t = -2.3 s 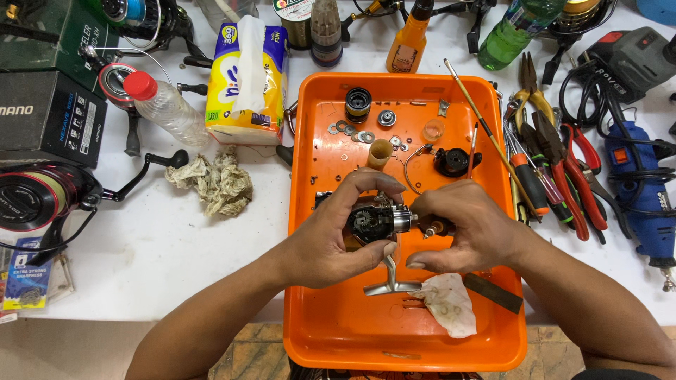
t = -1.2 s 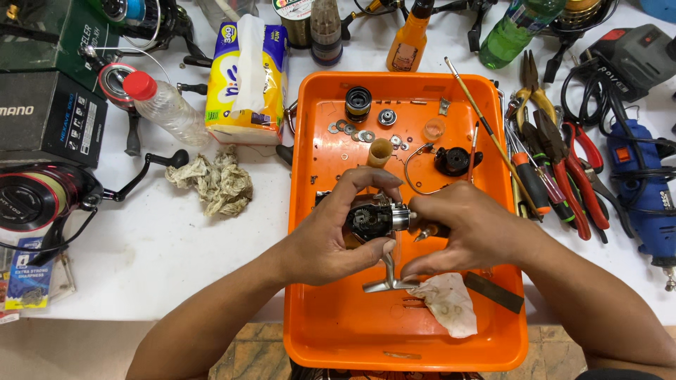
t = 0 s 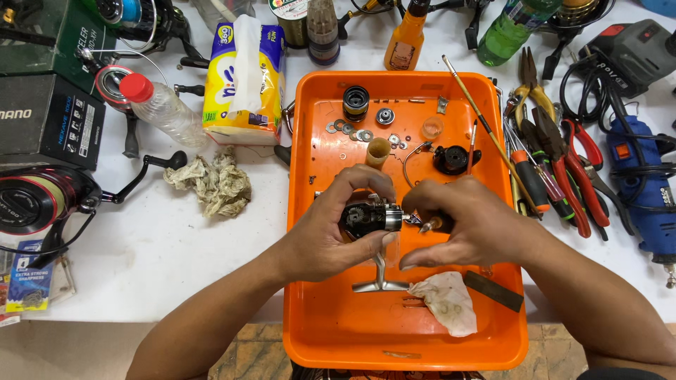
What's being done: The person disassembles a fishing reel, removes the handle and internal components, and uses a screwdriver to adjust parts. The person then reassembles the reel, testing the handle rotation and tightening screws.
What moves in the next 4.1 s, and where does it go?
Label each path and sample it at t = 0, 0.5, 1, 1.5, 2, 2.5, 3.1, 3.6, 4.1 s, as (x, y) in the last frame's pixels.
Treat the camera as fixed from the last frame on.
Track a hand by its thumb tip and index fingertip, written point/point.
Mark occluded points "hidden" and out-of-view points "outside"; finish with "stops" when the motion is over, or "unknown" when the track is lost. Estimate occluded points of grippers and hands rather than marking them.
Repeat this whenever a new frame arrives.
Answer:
small black and gold screwdriver: (433, 224) (428, 234) (435, 226) (427, 233) (427, 235) (432, 220) (436, 221) (427, 232) (426, 236)
left hand: (392, 234)/(386, 198) (392, 235)/(395, 218) stops
right hand: (406, 270)/(408, 213) (404, 282)/(410, 236) (407, 272)/(409, 213) (399, 276)/(420, 232) (399, 278)/(419, 232) (399, 249)/(413, 213) (401, 251)/(408, 206) (399, 259)/(420, 231) (399, 264)/(411, 232)

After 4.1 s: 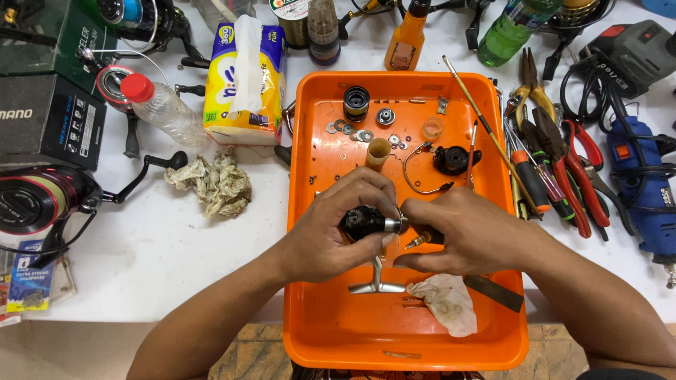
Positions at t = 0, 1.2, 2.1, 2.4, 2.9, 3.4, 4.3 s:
fishing reel body with silver foot: (367, 224) (366, 222) (353, 194) (362, 203) (365, 214) (359, 200) (367, 223)
small black and gold screwdriver: (427, 236) (424, 236) (425, 235) (438, 227) (467, 203) (468, 201) (444, 222)
left hand: (392, 233)/(393, 216) (390, 230)/(391, 216) (365, 201)/(356, 156) (382, 224)/(389, 183) (380, 229)/(387, 209) (361, 195)/(372, 188) (389, 247)/(389, 211)
right hand: (399, 264)/(411, 232) (394, 259)/(409, 228) (392, 246)/(386, 227) (408, 230)/(403, 211) (429, 204)/(422, 180) (428, 215)/(453, 202) (435, 235)/(421, 212)

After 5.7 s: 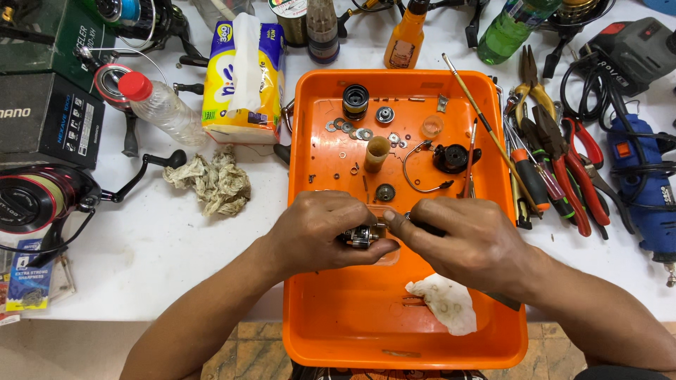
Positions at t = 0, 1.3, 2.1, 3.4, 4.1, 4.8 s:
fishing reel body with silver foot: (360, 233) (357, 188) (352, 215) (348, 224) (344, 223) (346, 229)
small black and gold screwdriver: (420, 224) (438, 239) (439, 257) stops
large screwdriver with orange and black handle: (521, 158) (521, 158) (526, 158) (588, 157) (474, 228) (468, 242)
left hand: (394, 245)/(365, 227) (367, 200)/(363, 173) (388, 222)/(368, 212) (380, 217)/(351, 218) (365, 208)/(341, 214) (359, 214)/(341, 217)
right hand: (409, 217)/(384, 215) (433, 246)/(444, 238) (519, 174)/(549, 166) (596, 171)/(599, 142) (493, 239)/(474, 214) (491, 257)/(460, 231)

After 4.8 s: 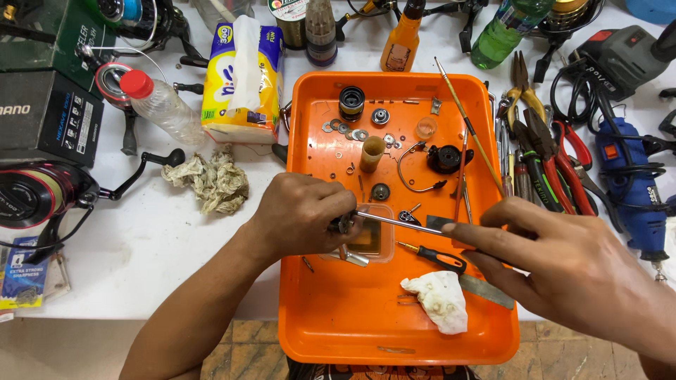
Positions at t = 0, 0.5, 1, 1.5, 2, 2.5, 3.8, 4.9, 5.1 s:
fishing reel body with silver foot: (342, 227) (342, 230) (341, 233) (341, 233) (345, 234) (343, 241) (348, 249) (338, 206) (336, 209)
large screwdriver with orange and black handle: (461, 235) (461, 236) (462, 243) (464, 247) (464, 243) (465, 249) (487, 252) (503, 153) (503, 153)
left hand: (355, 212)/(338, 215) (351, 213)/(340, 218) (350, 217)/(342, 219) (353, 220)/(343, 222) (354, 218)/(344, 221) (357, 225)/(344, 230) (363, 232)/(347, 237) (370, 206)/(354, 205) (367, 210)/(354, 207)
right hand: (483, 253)/(454, 228) (463, 267)/(450, 239) (469, 268)/(454, 248) (462, 256)/(447, 243) (479, 253)/(442, 241) (485, 258)/(437, 236) (480, 271)/(458, 247) (435, 260)/(437, 243) (429, 257)/(433, 249)

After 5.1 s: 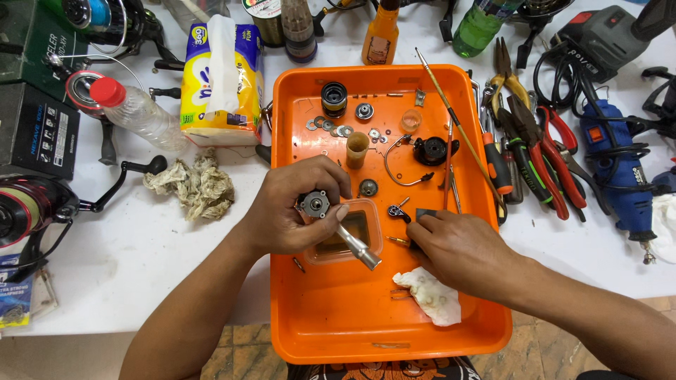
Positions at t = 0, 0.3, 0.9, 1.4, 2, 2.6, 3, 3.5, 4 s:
fishing reel body with silver foot: (318, 209) (335, 233) (336, 241) (338, 246) (340, 246) (340, 242) (340, 246) (340, 255) (342, 253)
small black and gold screwdriver: (415, 246) (434, 226) (401, 239) (387, 242) (368, 238) (380, 243) (388, 246) (399, 250) hidden
small clear plastic tub: (343, 232) (343, 232) (343, 232) (343, 232) (342, 221) stops
left hand: (349, 208)/(336, 206) (361, 230)/(351, 222) (358, 223)/(357, 222) (360, 218)/(333, 232) (358, 224)/(341, 228) (357, 218)/(338, 227) (352, 222)/(342, 227) (360, 228)/(332, 242) (360, 229)/(334, 240)
right hand: (419, 250)/(423, 242) (431, 239)/(416, 217) (398, 250)/(386, 227) (388, 254)/(372, 230) (403, 237)/(371, 230) (400, 227)/(380, 226) (386, 240)/(365, 226) (392, 255)/(372, 239) (378, 254)/(376, 241)

